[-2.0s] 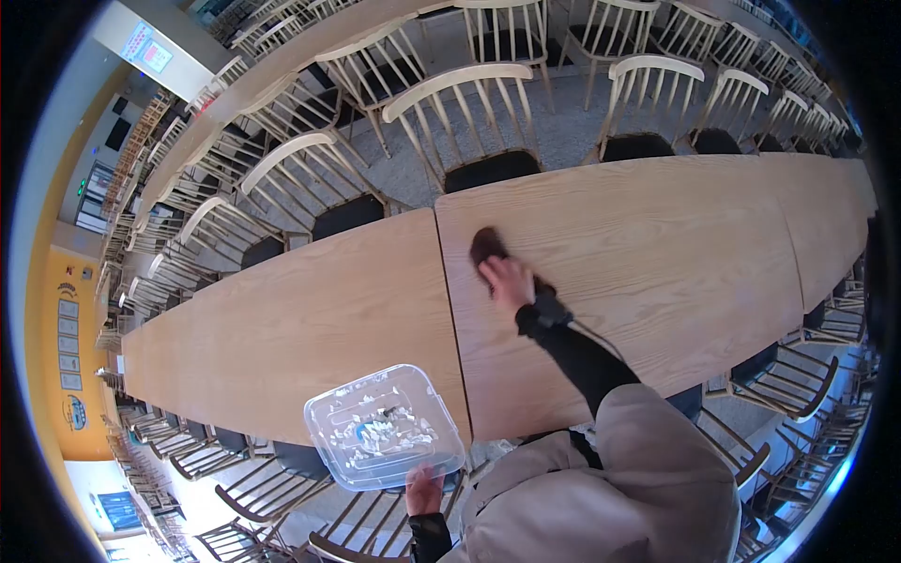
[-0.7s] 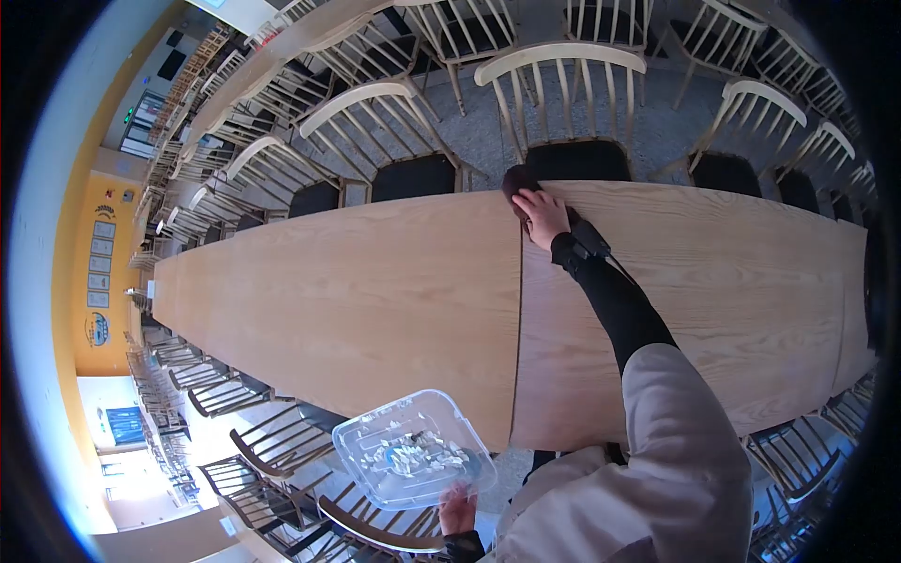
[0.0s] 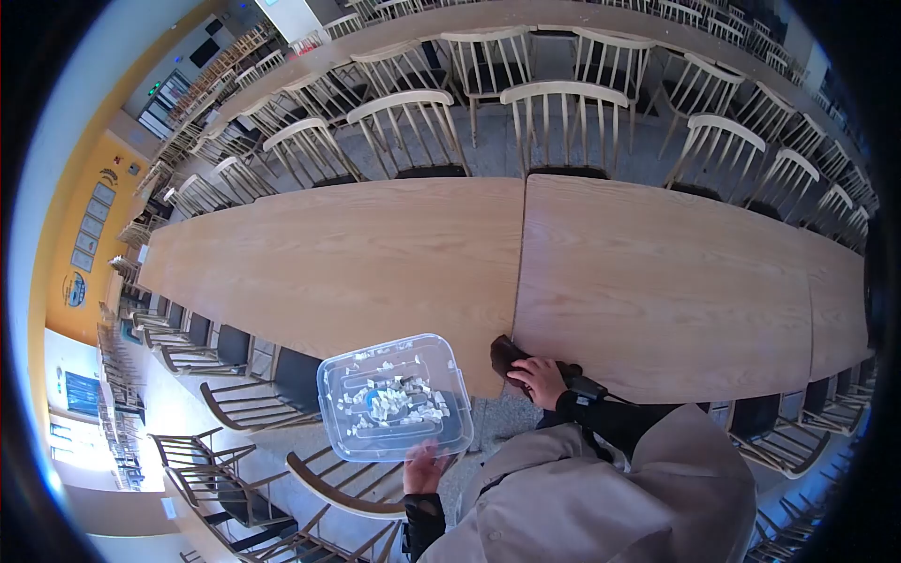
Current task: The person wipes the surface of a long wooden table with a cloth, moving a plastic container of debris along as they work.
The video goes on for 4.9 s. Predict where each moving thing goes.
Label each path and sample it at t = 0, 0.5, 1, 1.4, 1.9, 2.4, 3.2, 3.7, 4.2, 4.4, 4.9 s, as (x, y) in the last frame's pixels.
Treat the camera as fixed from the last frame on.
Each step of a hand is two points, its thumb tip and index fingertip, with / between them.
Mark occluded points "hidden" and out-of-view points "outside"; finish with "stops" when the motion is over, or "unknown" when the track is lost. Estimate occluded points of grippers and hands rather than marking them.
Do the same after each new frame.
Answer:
dark brown cleaning cloth: (511, 360) (494, 345) (516, 228) (490, 180) (443, 256) (454, 352) (428, 324) (424, 322) (502, 215) (492, 190) (394, 252)
clear plastic container of debris: (394, 400) (381, 420) (372, 404) (380, 417) (378, 416) (375, 426) (375, 430) (372, 422) (386, 429) (381, 428) (366, 420)
left hand: (426, 455)/(419, 450) (411, 469)/(407, 467) (410, 450)/(406, 446) (418, 460)/(410, 454) (416, 460)/(407, 457) (407, 468)/(402, 464) (404, 467)/(401, 465) (397, 464)/(394, 460) (393, 468)/(397, 468) (397, 467)/(396, 463) (392, 466)/(386, 460)
right hand: (529, 385)/(513, 373) (494, 372)/(490, 354) (507, 246)/(509, 228) (488, 188)/(489, 173) (456, 284)/(444, 272) (473, 375)/(457, 367) (435, 357)/(422, 339) (446, 346)/(429, 338) (496, 230)/(496, 212) (485, 201)/(486, 185) (410, 274)/(398, 266)

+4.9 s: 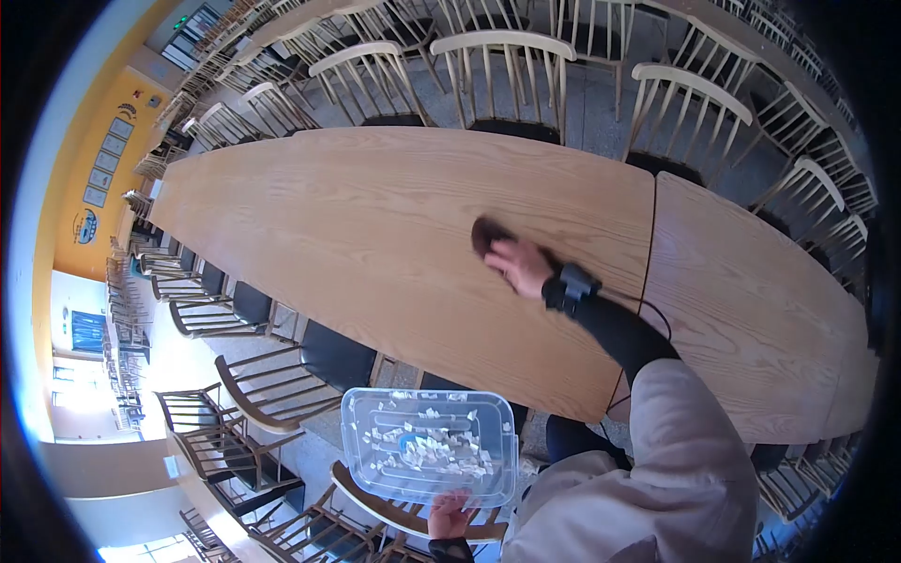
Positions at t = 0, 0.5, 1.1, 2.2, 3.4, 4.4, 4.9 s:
dark brown cleaning cloth: (491, 239) (583, 370) (585, 466) (516, 526) (644, 542) (464, 402) (572, 356)
clear plastic container of debris: (429, 446) (438, 497) (361, 512) (319, 421) (364, 425) (308, 354) (314, 298)
wooden chair with black seat: (429, 464) (429, 464) (429, 464) (467, 481) (576, 497) (590, 477) (590, 477)
left hand: (458, 502)/(453, 497) (465, 549)/(460, 544) (399, 560)/(392, 551) (335, 462)/(338, 455) (379, 470)/(378, 462) (306, 408)/(306, 401) (312, 356)/(312, 346)
right hand: (509, 272)/(495, 261) (594, 394)/(580, 388) (583, 449)/(586, 445) (523, 509)/(523, 507) (662, 526)/(657, 523) (488, 404)/(493, 387) (572, 368)/(593, 354)

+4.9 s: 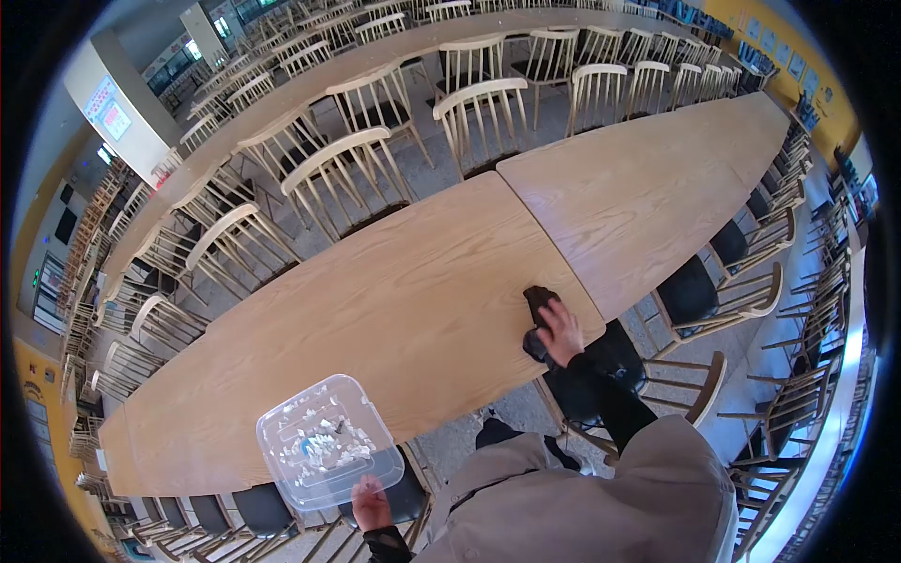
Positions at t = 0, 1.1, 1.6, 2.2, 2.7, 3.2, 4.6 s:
dark brown cleaning cloth: (541, 321) (422, 384) (534, 273) (446, 339) (461, 246) (469, 276) (341, 355)
clear plastic container of debris: (328, 443) (307, 427) (327, 418) (326, 403) (313, 406) (325, 376) (328, 452)
left hand: (365, 491)/(358, 484) (342, 480)/(334, 473) (355, 465)/(351, 459) (355, 448)/(349, 438) (346, 452)/(341, 446) (350, 426)/(347, 419) (373, 485)/(370, 485)
right hand: (549, 328)/(552, 307) (442, 394)/(435, 380) (522, 290)/(533, 271) (462, 361)/(456, 342) (456, 261)/(464, 245) (479, 292)/(473, 276) (360, 364)/(345, 364)

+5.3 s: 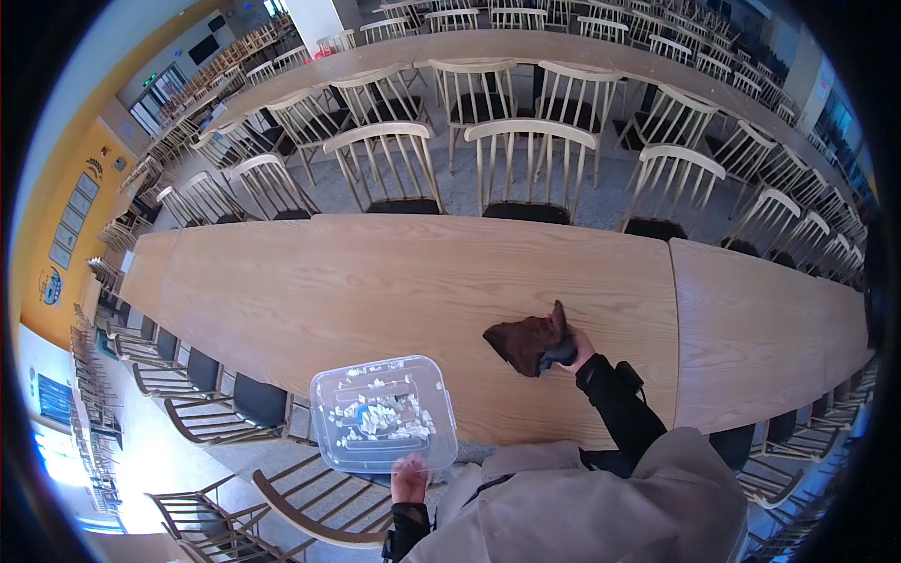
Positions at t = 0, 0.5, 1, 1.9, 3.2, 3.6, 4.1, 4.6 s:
dark brown cleaning cloth: (531, 342) (553, 356) (559, 351) (557, 335) (529, 347) (520, 360) (528, 334) (529, 338)
right hand: (560, 321)/(543, 318) (601, 337)/(593, 337) (612, 337)/(602, 337) (577, 311)/(573, 305) (496, 391)/(490, 377) (519, 372)/(507, 357) (536, 367)/(546, 363) (567, 353)/(566, 351)

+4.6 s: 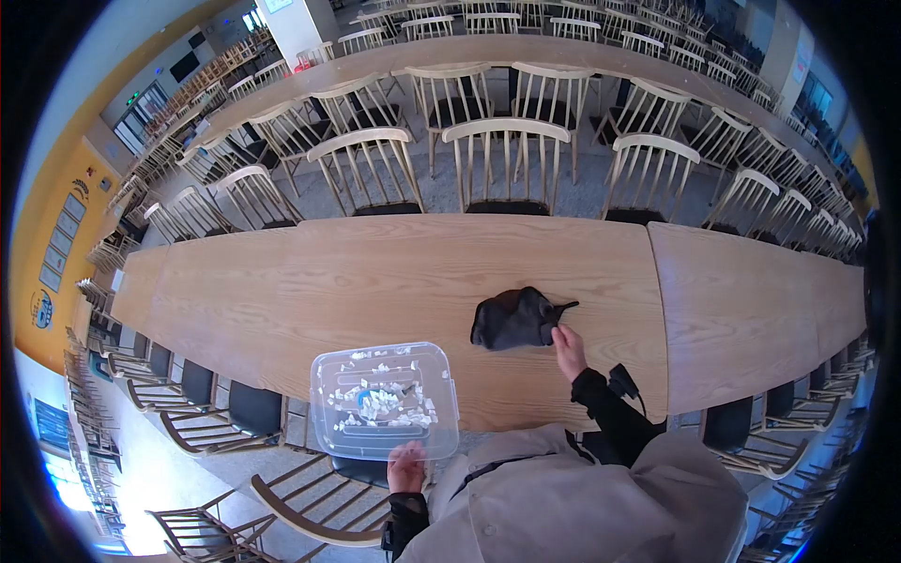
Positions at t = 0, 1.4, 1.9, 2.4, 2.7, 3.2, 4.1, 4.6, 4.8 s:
dark brown cleaning cloth: (517, 320) (539, 358) (587, 358) (571, 333) (479, 363) (559, 365) (504, 301) (593, 228) (500, 213)
clear plastic container of debris: (383, 401) (398, 386) (401, 386) (392, 395) (365, 413) (368, 418) (372, 379) (367, 393) (365, 422)
left hand: (407, 454)/(404, 450) (404, 446)/(401, 439) (408, 444)/(404, 438) (405, 454)/(400, 450) (395, 470)/(387, 466) (388, 474)/(381, 470) (396, 438)/(390, 434) (393, 444)/(392, 445) (389, 471)/(393, 467)
right hand: (554, 331)/(553, 329) (530, 359)/(528, 350) (587, 371)/(603, 344) (556, 349)/(578, 330) (470, 390)/(471, 367) (553, 392)/(562, 374) (510, 327)/(511, 309) (580, 241)/(589, 228) (497, 224)/(497, 208)

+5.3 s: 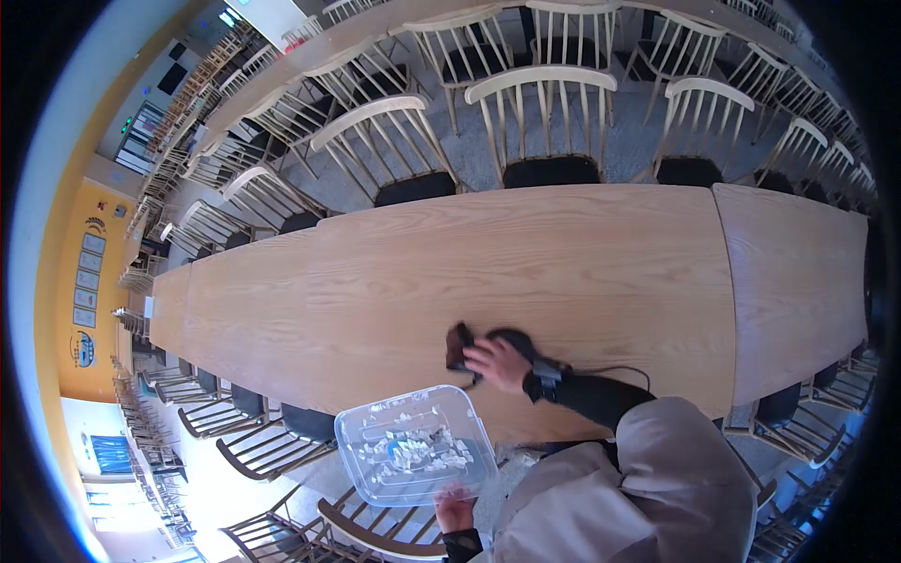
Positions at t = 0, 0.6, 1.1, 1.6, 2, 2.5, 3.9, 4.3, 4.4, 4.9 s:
dark brown cleaning cloth: (476, 350) (610, 381) (542, 260) (435, 427) (580, 289) (443, 202) (541, 397) (412, 402) (402, 402) (417, 423)
clear plastic container of debris: (414, 446) (399, 476) (379, 482) (369, 491) (365, 474) (379, 490) (364, 548) (367, 555) (368, 557) (340, 550)
left hand: (453, 498)/(445, 495) (432, 522)/(424, 517) (421, 528)/(410, 521) (412, 532)/(400, 523) (406, 519)/(393, 510) (419, 531)/(418, 522) outside outside outside outside
right hand: (486, 373)/(471, 363) (605, 407)/(611, 388) (540, 290)/(540, 269) (454, 443)/(440, 438) (577, 312)/(580, 293) (446, 226)/(442, 208) (542, 420)/(536, 405) (425, 422)/(409, 412) (417, 419)/(401, 411) (438, 436)/(423, 431)

